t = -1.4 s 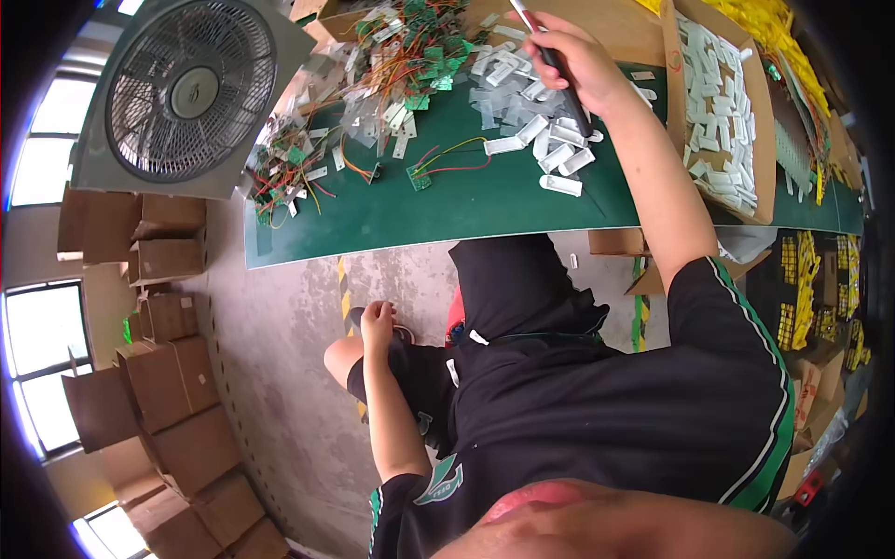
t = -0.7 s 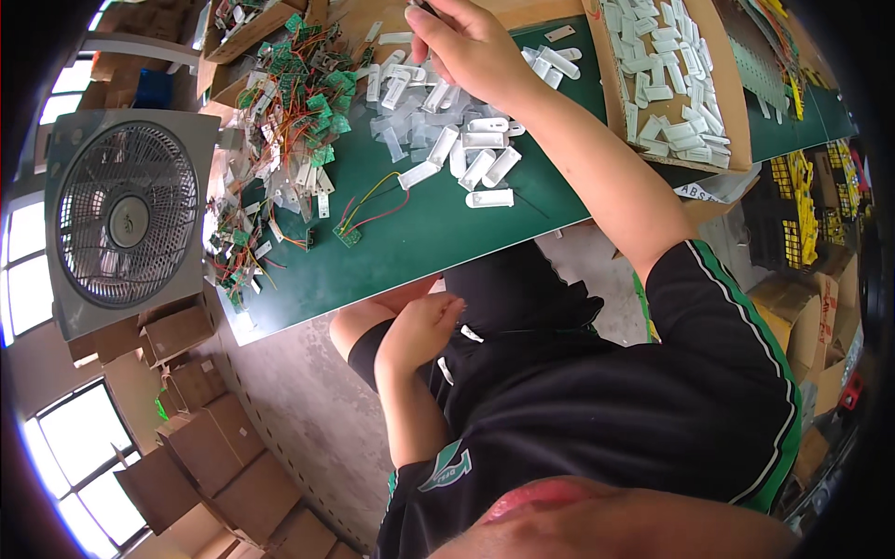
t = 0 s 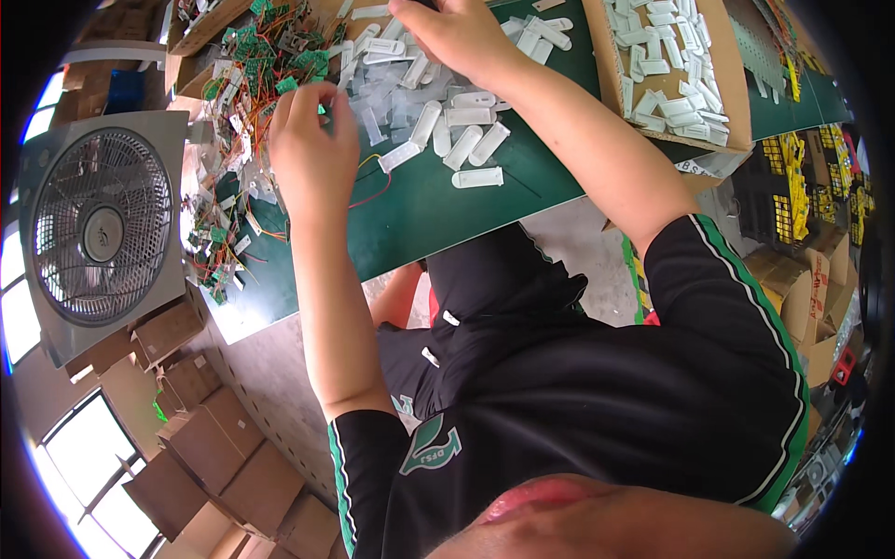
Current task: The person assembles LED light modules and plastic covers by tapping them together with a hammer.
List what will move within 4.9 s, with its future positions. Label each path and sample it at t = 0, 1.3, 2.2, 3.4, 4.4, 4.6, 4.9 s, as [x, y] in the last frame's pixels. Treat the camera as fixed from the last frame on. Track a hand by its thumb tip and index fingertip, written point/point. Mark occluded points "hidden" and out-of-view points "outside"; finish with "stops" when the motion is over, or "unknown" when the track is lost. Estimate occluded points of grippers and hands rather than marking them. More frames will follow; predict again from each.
small hammer with black grip: [424, 4] [451, 77] [450, 83] [350, 111] [379, 191] stops
LED module with wires and green board: hidden hidden [119, 310] [368, 169] [400, 213] stops
left hand: [343, 104]/[336, 101] [283, 199]/[272, 200] [91, 326]/[89, 305] [363, 186]/[371, 182] [384, 229]/[378, 219] stops
right hand: [394, 0]/[405, 10] [394, 26]/[402, 26] [390, 37]/[400, 39] [361, 152]/[365, 144] [409, 207]/[417, 192] [410, 203]/[411, 184] [413, 205]/[415, 185]

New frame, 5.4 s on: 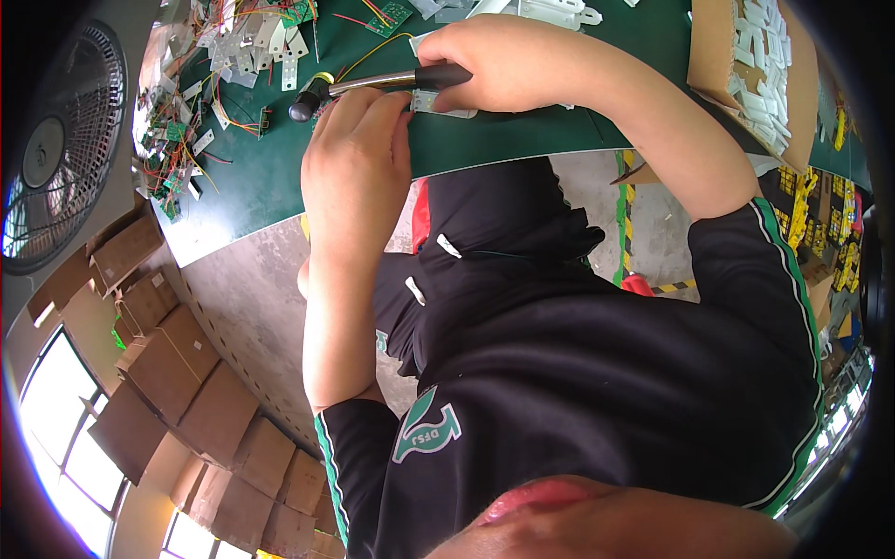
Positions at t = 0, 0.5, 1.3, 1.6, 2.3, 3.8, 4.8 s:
white plastic housing: [445, 105] [446, 111] [458, 122] [463, 120] [471, 121] [471, 117] [446, 114]
LED module with wires and green board: [425, 102] [425, 108] [437, 120] [442, 118] [459, 118] [459, 114] [435, 116]
left hand: [401, 116]/[404, 101] [399, 115]/[403, 103] [413, 129]/[414, 115] [420, 131]/[420, 115] [445, 134]/[442, 117] [450, 153]/[454, 125] [428, 149]/[430, 135]
right hand: [447, 107]/[442, 80] [453, 114]/[457, 87] [459, 114]/[451, 86] [474, 114]/[459, 91] [500, 122]/[470, 98] [513, 113]/[467, 89] [475, 113]/[472, 88]

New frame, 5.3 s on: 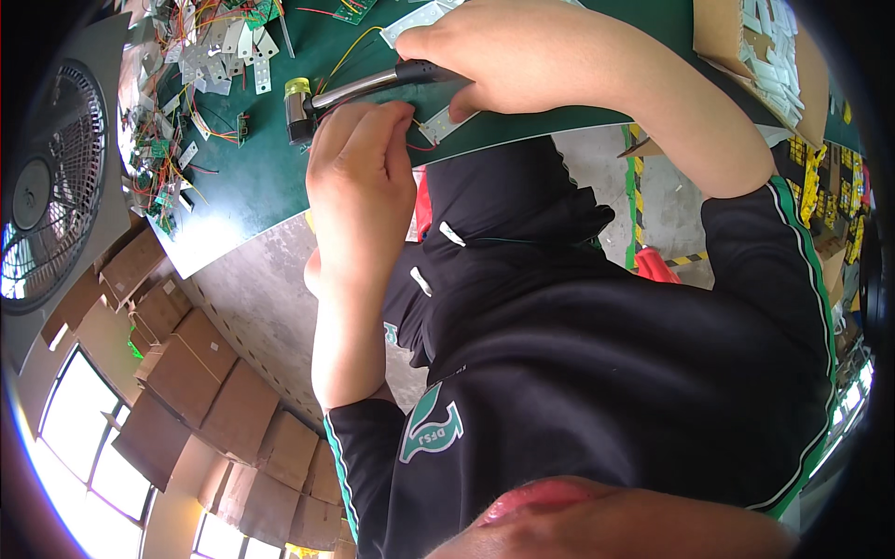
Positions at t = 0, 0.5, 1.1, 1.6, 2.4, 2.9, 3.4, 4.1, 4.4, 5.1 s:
small hammer with black grip: [392, 75] [389, 76] [391, 70] [390, 69] [391, 69] [375, 33] outside outside outside [455, 30]
white plastic housing: [443, 124] [438, 119] [429, 109] [430, 111] [432, 109] stops
LED module with wires and green board: [434, 130] [428, 125] [420, 112] [420, 115] [421, 114] [427, 113] [427, 107] [428, 107] [427, 106] [427, 98]
left hand: [397, 121]/[404, 109] [400, 114]/[410, 95] [410, 144]/[408, 133] [428, 155]/[423, 143] [414, 176]/[433, 139] [424, 184]/[429, 138] [425, 179]/[434, 133] [426, 177]/[434, 133] [429, 176]/[433, 132] [439, 161]/[439, 120]
right hand: [470, 90]/[455, 65] [464, 85]/[456, 61] [463, 94]/[458, 65] [462, 97]/[452, 63] [460, 100]/[447, 60] [430, 46]/[432, 24] outside outside outside [464, 72]/[471, 66]

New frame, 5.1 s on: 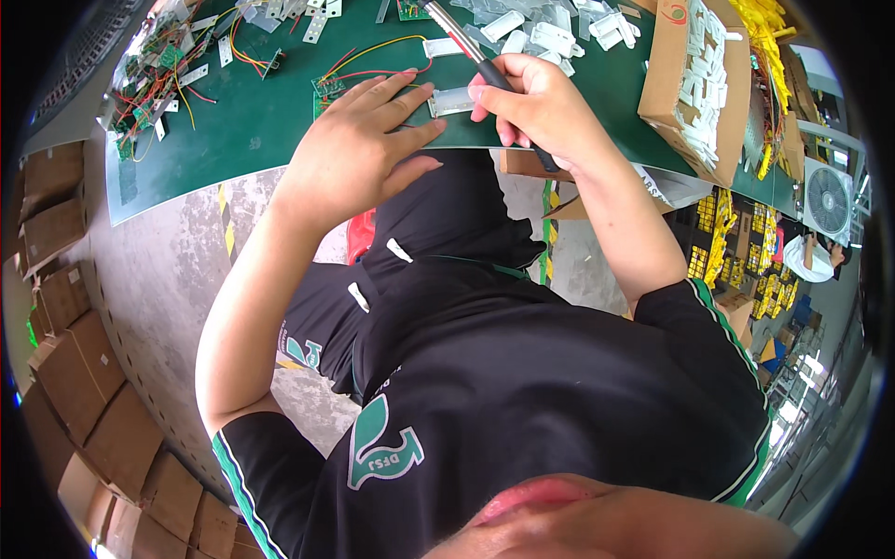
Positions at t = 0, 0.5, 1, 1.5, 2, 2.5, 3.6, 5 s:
small hammer with black grip: [478, 59] [474, 62] [468, 64] [523, 85] [523, 113] [568, 105] [586, 106] [631, 86]
right hand: [474, 91]/[476, 91] [468, 95]/[473, 97] [463, 96]/[478, 91] [525, 123]/[524, 90] [544, 148]/[543, 115] [576, 141]/[583, 111] [591, 150]/[588, 136] [610, 115]/[608, 110]

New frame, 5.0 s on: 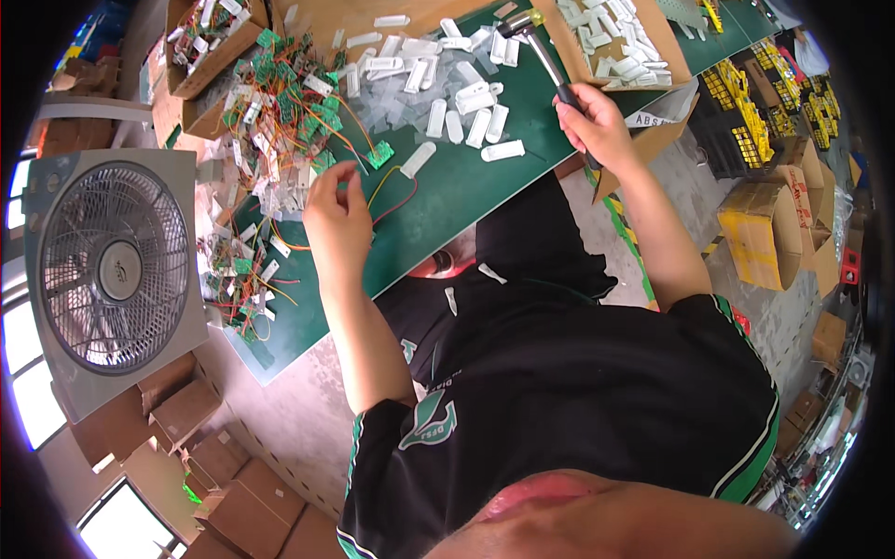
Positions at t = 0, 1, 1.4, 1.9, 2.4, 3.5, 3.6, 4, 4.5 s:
small hammer with black grip: [554, 75] [549, 83] [548, 85] [546, 82] [547, 82] [552, 84] [552, 85] [552, 81] [543, 95]
wired LED module in white housing: [417, 159] [403, 146] [419, 160] [415, 158] [369, 151] [377, 169] [377, 171] [350, 144] outside
white plastic housing: [436, 117] [425, 157] [437, 175] stops
left hand: [355, 181]/[354, 171] [407, 162]/[398, 143] [433, 188]/[426, 171] [415, 175]/[404, 158] [370, 167]/[367, 166] [374, 193]/[358, 172] [375, 196]/[358, 174] [335, 178]/[322, 152] [143, 5]/[136, 4]

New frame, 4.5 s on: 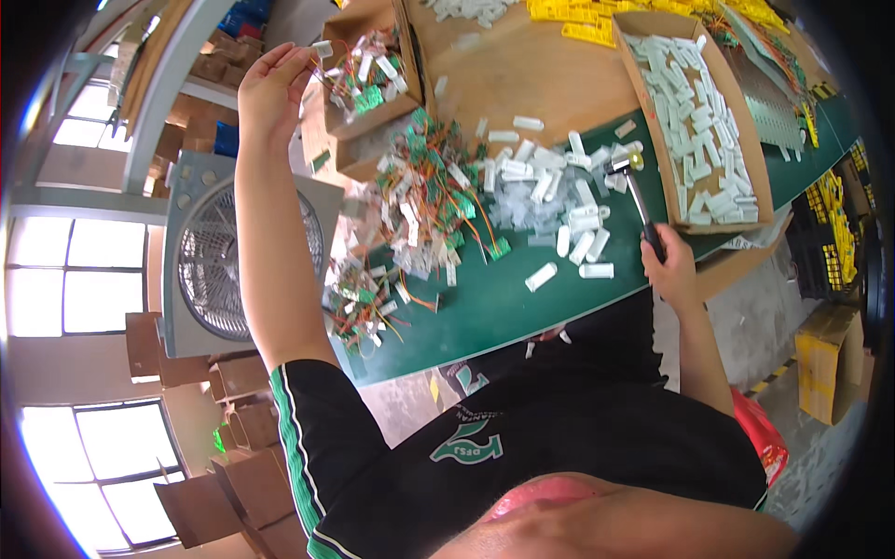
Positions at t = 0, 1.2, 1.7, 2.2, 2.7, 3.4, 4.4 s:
left hand: [301, 54]/[292, 45] [409, 342]/[339, 241] [407, 359]/[357, 277] [401, 361]/[361, 286] [391, 365]/[354, 295] [379, 351]/[347, 288] [375, 303]/[402, 334]

